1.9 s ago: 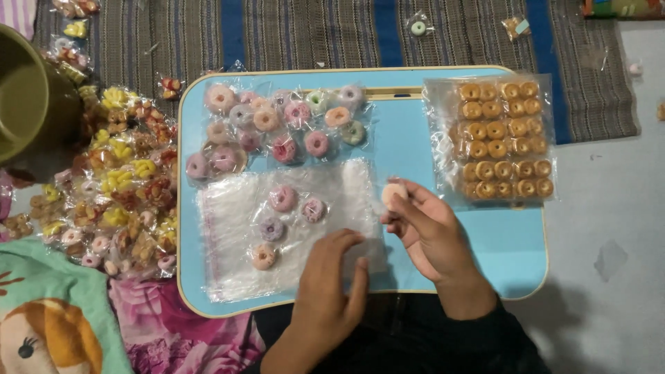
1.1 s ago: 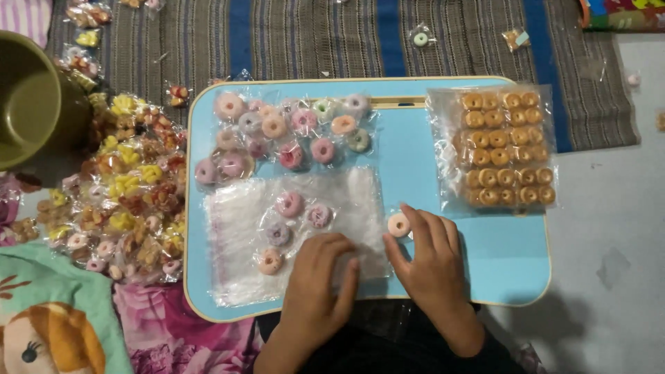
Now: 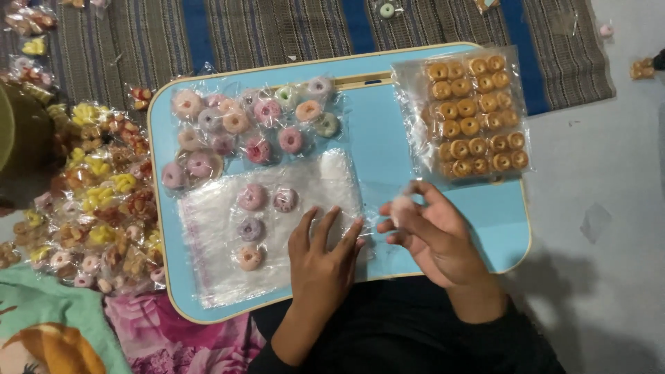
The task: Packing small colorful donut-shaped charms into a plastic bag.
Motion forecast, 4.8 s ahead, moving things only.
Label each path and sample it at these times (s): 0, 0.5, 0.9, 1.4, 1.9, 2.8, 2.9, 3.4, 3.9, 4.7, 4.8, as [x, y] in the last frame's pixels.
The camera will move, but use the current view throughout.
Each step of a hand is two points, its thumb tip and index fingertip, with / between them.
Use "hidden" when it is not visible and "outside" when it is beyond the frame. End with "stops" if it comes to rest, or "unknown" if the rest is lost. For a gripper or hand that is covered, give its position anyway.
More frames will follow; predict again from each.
pale peach donut charm: [402, 211] [484, 133] [409, 196] [353, 236] [350, 226] [339, 230] [333, 229] [341, 230] [345, 223] [362, 219] [371, 218]
left hand: [360, 239]/[359, 223] [360, 237]/[356, 222] [357, 236]/[354, 221] [348, 247]/[323, 212] [347, 243]/[327, 207] [335, 215]/[339, 214] [326, 211]/[330, 210] [336, 214]/[340, 213] [341, 217]/[345, 216] [343, 217]/[340, 209] [352, 218]/[344, 201]
right hand: [402, 215]/[403, 190] [561, 148]/[483, 107] [423, 183]/[416, 168] [359, 249]/[363, 213] [359, 243]/[372, 195] [366, 224]/[367, 230] [373, 221]/[374, 227] [371, 221]/[374, 226] [358, 216]/[360, 218] [381, 201]/[378, 200] [382, 203]/[377, 202]

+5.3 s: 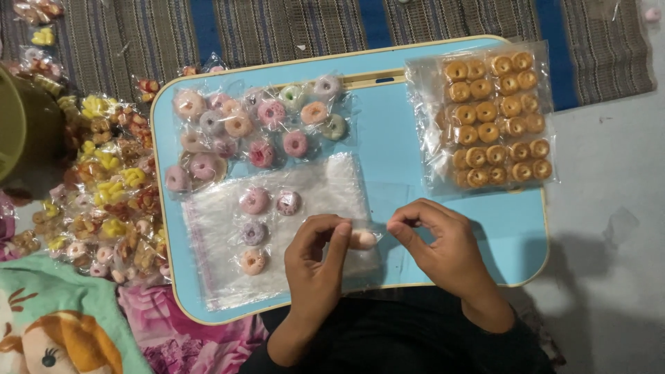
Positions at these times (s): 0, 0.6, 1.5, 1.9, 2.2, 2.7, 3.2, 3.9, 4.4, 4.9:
pale peach donut charm: [362, 239] [424, 231] [460, 249] [397, 245] [360, 235] [362, 231] [326, 251] [298, 241] stops
left hand: [345, 225]/[349, 226] [387, 256]/[382, 225] [367, 238]/[373, 220] [369, 244]/[372, 235] [322, 252]/[312, 231] [261, 227]/[251, 209] [254, 229]/[247, 211] [279, 236]/[270, 208] [294, 251]/[292, 225] [299, 255]/[295, 232]
right hand: [390, 225]/[392, 230] [430, 223]/[434, 211] [466, 245]/[466, 233] [390, 251]/[381, 228] [365, 239]/[355, 214] [367, 232]/[352, 215] [335, 260]/[324, 244] [320, 263]/[299, 249] [313, 248]/[307, 238] [331, 255]/[304, 234]

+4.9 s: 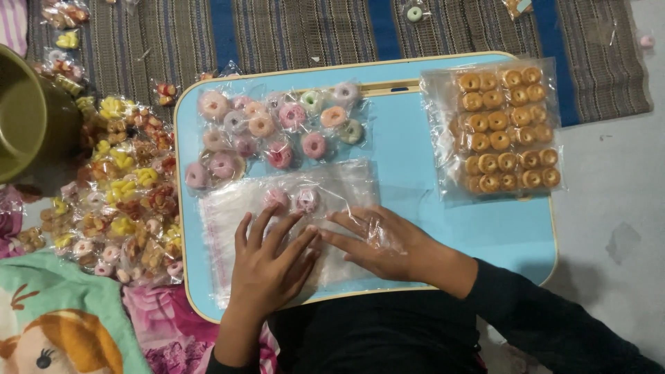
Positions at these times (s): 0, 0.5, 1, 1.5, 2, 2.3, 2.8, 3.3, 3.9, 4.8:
pink donut charm: [313, 144] [313, 144] [313, 144] [318, 154] [465, 210] [455, 240] [404, 227] [352, 235] [315, 262] hidden
left hand: [314, 251]/[313, 227] [300, 244]/[301, 230] [301, 245]/[303, 234] [310, 244]/[311, 231] [395, 262]/[423, 236] [390, 244]/[398, 230] [405, 247]/[407, 239] [298, 239]/[302, 209] [289, 239]/[293, 218] [313, 251]/[300, 220]
right hand: [345, 253]/[320, 231] [336, 264]/[316, 232] [393, 201]/[393, 197] [315, 159]/[318, 144] [456, 217]/[487, 179] [452, 244]/[459, 222] [414, 232]/[405, 214] [369, 240]/[352, 216] [336, 272]/[335, 252] [430, 226]/[423, 228]

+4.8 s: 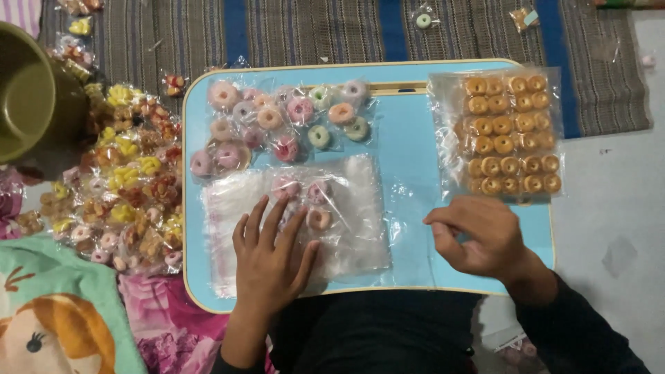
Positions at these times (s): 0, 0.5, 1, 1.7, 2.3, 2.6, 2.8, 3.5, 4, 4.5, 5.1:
orange and pink donut charm: [342, 113] [338, 113] [335, 122] [379, 222] [387, 251] [389, 254] [389, 255] [400, 242] [412, 247] [529, 233] [463, 236]
left hand: [315, 242]/[304, 210] [321, 241]/[316, 218] [315, 239]/[310, 223] [335, 255]/[321, 221] [365, 242]/[366, 241] [376, 252]/[377, 248] [383, 253]/[384, 247] [388, 248]/[370, 217] [397, 247]/[385, 220] [414, 243]/[415, 221] [402, 232]/[406, 227]
right hand: [434, 220]/[426, 222] [341, 140]/[345, 116] [332, 138]/[341, 116] [388, 227]/[383, 201] [397, 245]/[392, 235] [392, 254]/[383, 244] [394, 253]/[387, 244] [410, 236]/[398, 222] [410, 243]/[406, 223] [522, 229]/[552, 209] [455, 243]/[459, 223]

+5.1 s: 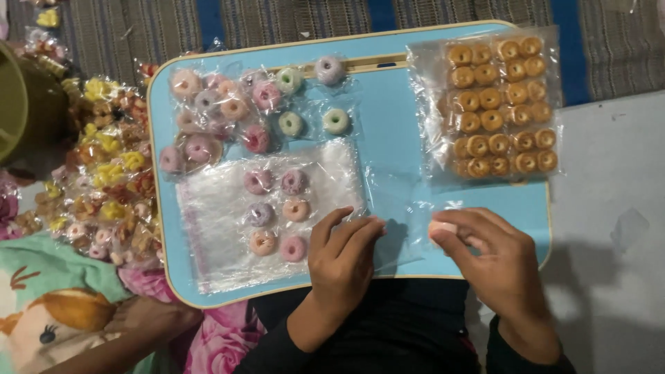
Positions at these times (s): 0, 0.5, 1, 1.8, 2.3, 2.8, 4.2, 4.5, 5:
orange and pink donut charm: [442, 229] [377, 214] [339, 199] [332, 188] [340, 190] stops
lilac pink donut charm: [171, 159] [171, 159] [171, 159] [171, 159] [257, 188] [368, 226] [433, 208] [379, 218] [348, 213]
clear plastic bag: [272, 217] [267, 220] [267, 218] [276, 215] [276, 215] [276, 215] [297, 209] [290, 211] [283, 209]
left hand: [378, 226]/[379, 221] [381, 235]/[378, 232] [305, 226]/[299, 211] [223, 181]/[204, 166] [172, 166]/[159, 161] [360, 259]/[357, 235] [366, 216]/[372, 212] [330, 216]/[326, 197] [273, 202]/[259, 182]
right hand: [435, 236]/[440, 213] [385, 222]/[374, 203] [363, 225]/[349, 206] [350, 219]/[336, 191] [389, 220]/[373, 207] [410, 252]/[397, 208] [432, 223]/[426, 199] [383, 229]/[367, 211] [353, 232]/[345, 214]

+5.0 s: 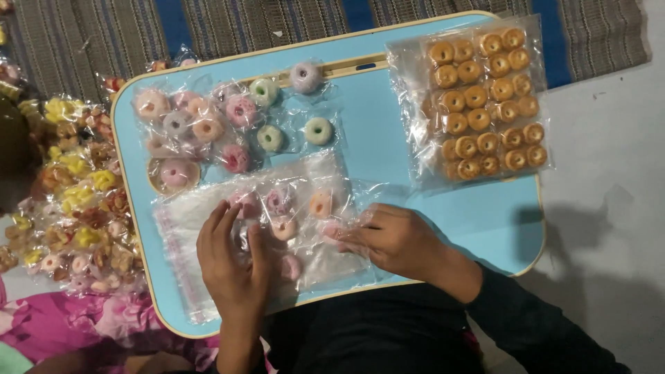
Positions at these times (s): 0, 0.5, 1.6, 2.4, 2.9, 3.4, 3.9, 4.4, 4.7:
peach donut charm: [208, 129] [208, 129] hidden [399, 231] [351, 250] [354, 275] [323, 277] [318, 275] [318, 275]
clear plastic bag: [265, 234] [262, 236] [269, 235] [279, 226] [262, 237] stops
left hand: [254, 227]/[237, 207] [237, 212]/[210, 189] [367, 299]/[383, 271] [382, 243]/[417, 228] [254, 231]/[266, 198] [297, 239]/[305, 205] [293, 237]/[299, 202] [280, 236]/[284, 202] [283, 238]/[281, 206]
right hand: [341, 248]/[331, 231] [350, 244]/[336, 236] [387, 314]/[391, 260] [410, 236]/[398, 213] [369, 253]/[354, 242] [375, 280]/[356, 261] [345, 288]/[330, 261] [332, 279]/[312, 246] [343, 275]/[321, 244]

